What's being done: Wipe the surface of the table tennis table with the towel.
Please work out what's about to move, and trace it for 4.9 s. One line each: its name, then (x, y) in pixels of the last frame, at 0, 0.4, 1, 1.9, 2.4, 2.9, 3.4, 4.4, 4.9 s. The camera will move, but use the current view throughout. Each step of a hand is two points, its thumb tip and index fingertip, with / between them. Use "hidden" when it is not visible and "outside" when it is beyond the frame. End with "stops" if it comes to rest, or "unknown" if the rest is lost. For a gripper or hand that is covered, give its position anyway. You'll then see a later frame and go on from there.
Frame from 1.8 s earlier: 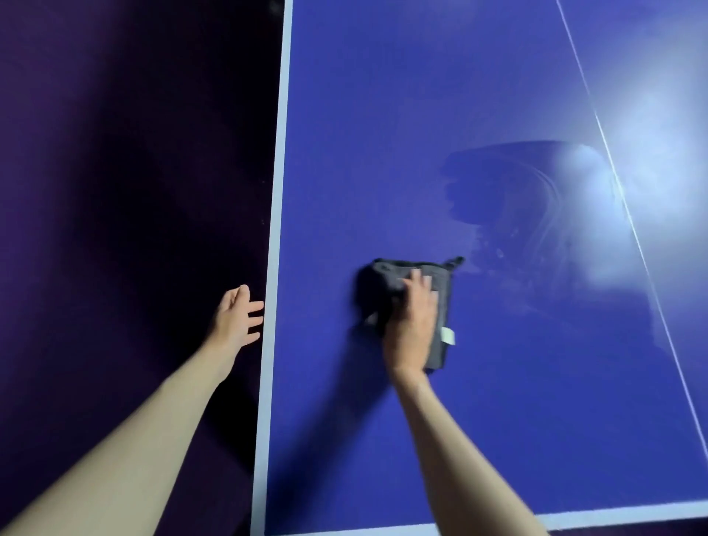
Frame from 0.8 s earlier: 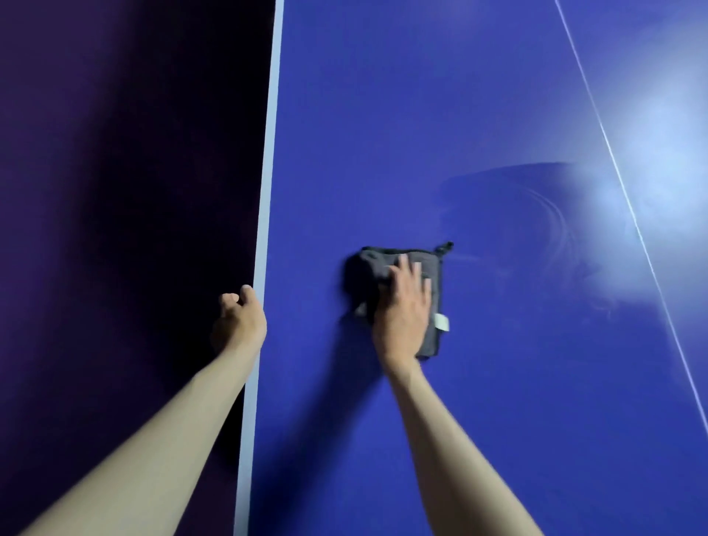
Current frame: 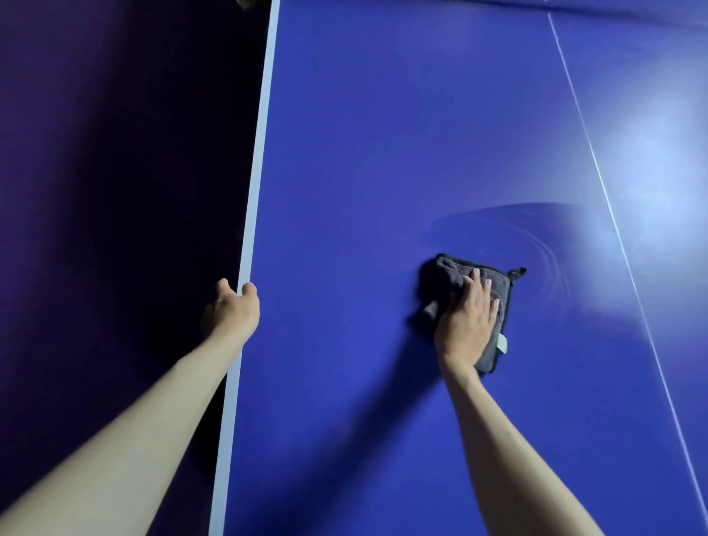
dark gray towel: (470, 311) (278, 296) (450, 259) (442, 246) (271, 279) (260, 399) (255, 519) (301, 500) (347, 272)
left hand: (243, 285)/(222, 279) (218, 277)/(215, 274) (222, 241)/(220, 243) (233, 238)/(238, 242) (220, 274)/(232, 280) (194, 360)/(203, 370) (181, 480)/(190, 478) (223, 490)/(235, 458) (270, 416)/(267, 374)
right hand: (462, 300)/(463, 281) (260, 297)/(254, 279) (438, 253)/(443, 231) (438, 241)/(439, 220) (253, 276)/(254, 260) (244, 392)/(243, 373) (232, 528)/(231, 488) (280, 490)/(280, 455) (326, 266)/(332, 247)

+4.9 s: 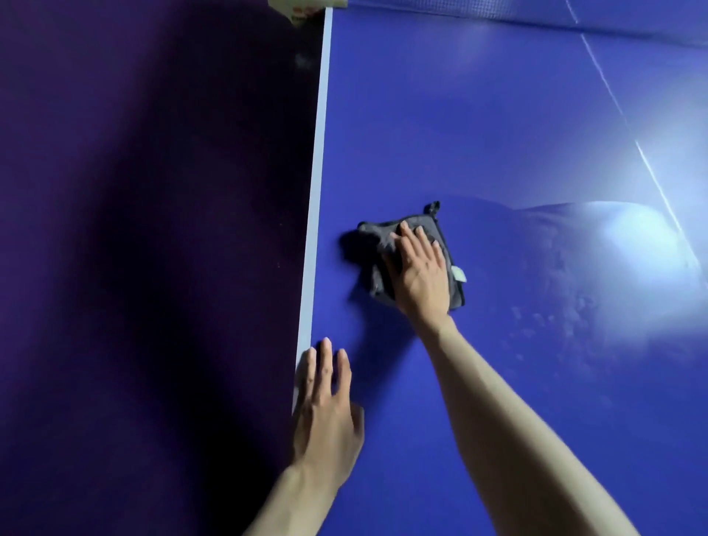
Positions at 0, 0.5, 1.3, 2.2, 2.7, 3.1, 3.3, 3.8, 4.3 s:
dark gray towel: (413, 263) (433, 323) outside (461, 238) (517, 451) outside outside (535, 316) (535, 249)
left hand: (343, 409)/(334, 365) (349, 390)/(337, 351) (382, 415)/(361, 401) (400, 350)/(381, 315) (415, 419)/(398, 379) (464, 526)/(451, 470) (461, 465)/(453, 419) (479, 368)/(467, 342) (478, 368)/(465, 342)
right hand: (392, 256)/(397, 238) (409, 317)/(415, 300) outside/(447, 496) (440, 234)/(447, 211) (494, 447)/(497, 409) outside outside/(545, 505) (519, 305)/(521, 278) (526, 242)/(520, 218)

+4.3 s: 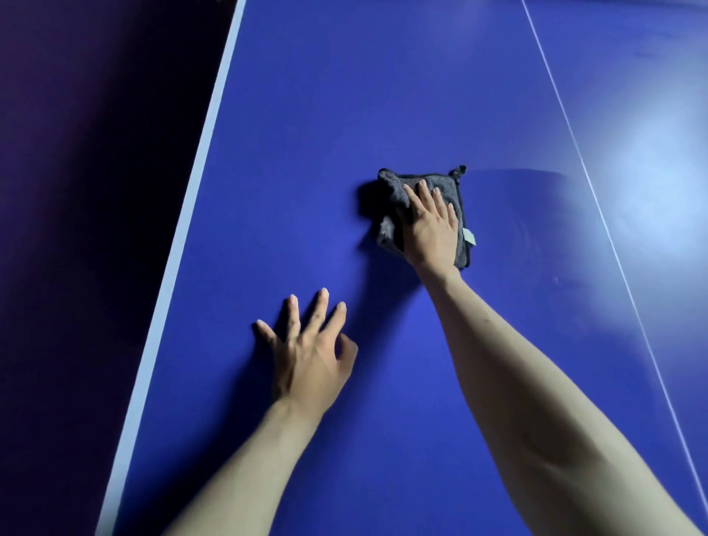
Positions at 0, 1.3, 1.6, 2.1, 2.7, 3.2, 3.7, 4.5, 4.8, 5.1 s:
dark gray towel: (424, 219) (505, 377) (493, 260) (503, 235) outside outside (576, 291) (596, 266) (626, 380) outside
left hand: (340, 342)/(341, 317) (434, 301)/(439, 268) (436, 300)/(428, 276) (433, 291)/(428, 274) (530, 456)/(506, 411) (512, 391)/(499, 349) (497, 278)/(501, 258) (491, 276)/(499, 258) (526, 337)/(542, 305) (533, 487)/(557, 446)
right hand: (410, 212)/(411, 187) (488, 362)/(494, 330) (482, 253)/(484, 224) (491, 231)/(492, 201) outside (597, 522)/(607, 480) (557, 278)/(559, 255) (576, 257)/(576, 237) (606, 370)/(602, 347) outside/(653, 533)

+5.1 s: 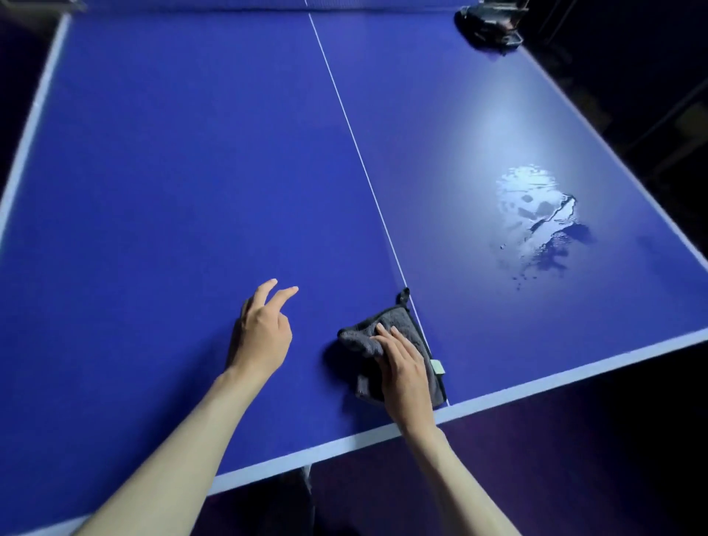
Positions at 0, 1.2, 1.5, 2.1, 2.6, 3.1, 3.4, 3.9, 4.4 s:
dark gray towel: (395, 358) outside outside outside outside outside (23, 84) (164, 71) (234, 139)
left hand: (271, 314)/(291, 287) outside outside outside outside outside outside (117, 17)/(133, 25) (236, 67)/(256, 69)
right hand: (382, 357)/(375, 336) outside outside outside outside outside (31, 91)/(31, 77) (166, 70)/(183, 65) (228, 133)/(254, 129)

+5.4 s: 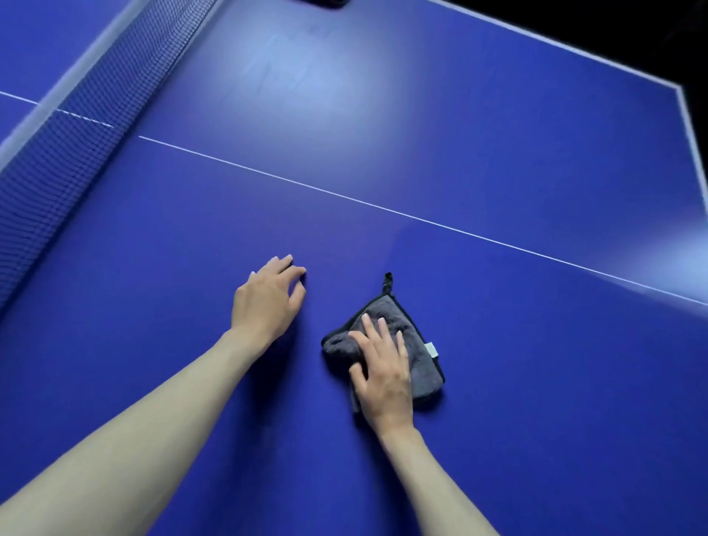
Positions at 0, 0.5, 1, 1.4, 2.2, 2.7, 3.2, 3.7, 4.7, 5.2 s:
dark gray towel: (384, 354) (397, 237) (311, 361) (340, 223) (283, 218) (207, 324) (238, 198) (154, 305) (149, 237) (124, 248)
left hand: (296, 284)/(300, 270) (249, 284)/(255, 260) (208, 280)/(215, 259) (184, 287)/(191, 259) (170, 287)/(171, 259) (130, 280)/(145, 257) (107, 297)/(118, 267) (71, 282)/(92, 263) (42, 280)/(63, 250) (18, 241)/outside
right hand: (360, 364)/(352, 332) (367, 237)/(372, 210) (280, 377)/(276, 335) (311, 224)/(315, 198) (251, 219)/(258, 191) (174, 327)/(185, 286) (206, 192)/(218, 167) (122, 308)/(133, 267) (117, 239)/(127, 207) (85, 253)/(96, 215)

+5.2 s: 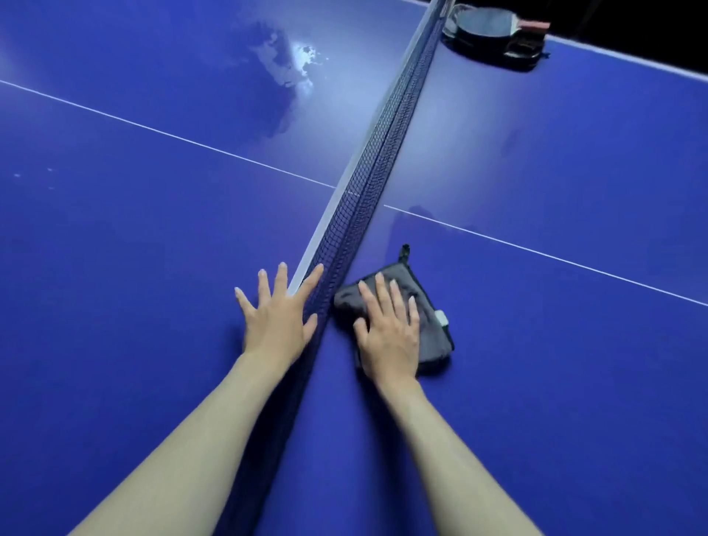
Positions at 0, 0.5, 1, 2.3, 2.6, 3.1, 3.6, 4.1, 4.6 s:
dark gray towel: (396, 318) (394, 279) (404, 240) (383, 352) (351, 452) outside (334, 527) (352, 473) outside
left hand: (317, 311)/(315, 260) (309, 310)/(316, 267) (311, 309)/(317, 269) (269, 444)/(272, 393) (241, 487)/(238, 441) outside outside outside outside
right hand: (362, 322)/(366, 284) (362, 281)/(366, 250) (368, 238)/(376, 209) (340, 354)/(348, 316) (304, 460)/(316, 410) outside (281, 527)/(302, 469) (303, 469)/(317, 425) outside

